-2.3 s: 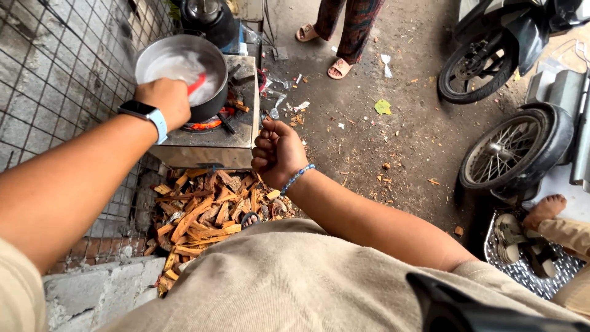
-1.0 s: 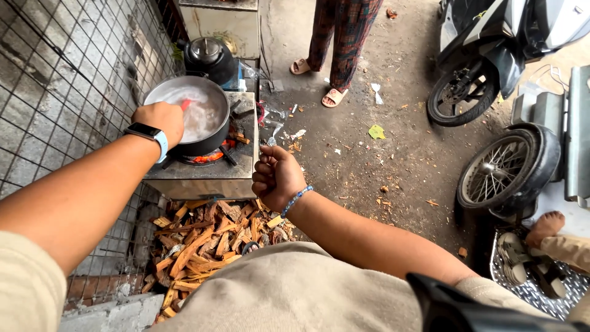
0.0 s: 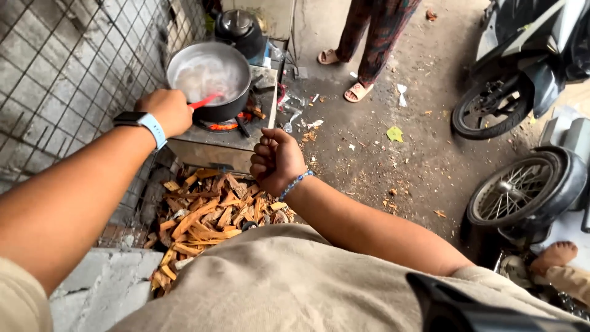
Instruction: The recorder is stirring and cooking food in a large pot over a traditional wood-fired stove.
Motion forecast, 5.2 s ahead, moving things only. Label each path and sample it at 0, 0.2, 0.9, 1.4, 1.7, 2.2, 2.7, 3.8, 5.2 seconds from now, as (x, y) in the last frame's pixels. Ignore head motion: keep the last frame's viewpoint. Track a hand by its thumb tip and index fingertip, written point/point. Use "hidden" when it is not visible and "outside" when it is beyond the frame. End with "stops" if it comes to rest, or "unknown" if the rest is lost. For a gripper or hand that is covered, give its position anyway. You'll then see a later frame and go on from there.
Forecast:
red plastic ladle: (200, 103) (206, 108) (208, 112) (208, 120) (213, 120) (210, 119) (213, 105) (210, 102) (216, 121)
left hand: (190, 111)/(179, 113) (189, 119)/(177, 126) (213, 160)/(219, 167) (219, 150)/(233, 157) (228, 145)/(237, 152) (232, 152)/(240, 162) (236, 142)/(242, 146) (244, 149)/(252, 154) (247, 168)/(252, 174)
right hand: (263, 130)/(272, 144) (260, 139)/(270, 152) (256, 141)/(266, 154) (245, 155)/(250, 163) (238, 160)/(242, 167) (238, 178)/(242, 173) (243, 171)/(251, 176) (242, 164)/(238, 170) (247, 183)/(248, 186)

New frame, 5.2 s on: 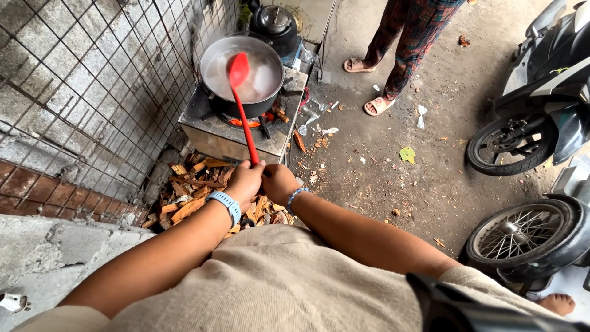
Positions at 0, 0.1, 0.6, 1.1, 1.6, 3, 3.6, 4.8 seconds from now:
red plastic ladle: (241, 108) (238, 102) (236, 108) (241, 109) (249, 112) (241, 108) (236, 99) (252, 74)
left hand: (262, 161)/(265, 168) (262, 157)/(263, 163) (261, 162)/(266, 168) (263, 162)/(266, 164) (267, 161)/(274, 164) (260, 159)/(260, 166) (255, 154)/(259, 159) (265, 127)/(275, 132)
right hand: (259, 175)/(259, 179) (258, 173)/(259, 174) (258, 176)/(262, 175) (261, 175)/(267, 177) (268, 180)/(272, 176) (257, 175)/(261, 181) (250, 168)/(249, 170) (268, 133)/(267, 141)

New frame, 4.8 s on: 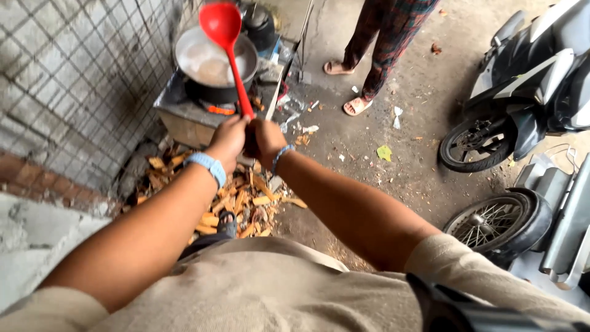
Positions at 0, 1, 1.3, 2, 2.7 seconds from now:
red plastic ladle: (232, 61) (242, 46) (238, 71) (209, 65) (207, 38)
left hand: (246, 115)/(256, 121) (240, 155)/(220, 148) (235, 118)/(244, 137) (220, 98)/(230, 109) (211, 88)/(208, 105)
right hand: (249, 121)/(248, 129) (265, 75)/(267, 67) (264, 100)/(257, 98) (285, 122)/(285, 121) (270, 115)/(274, 111)

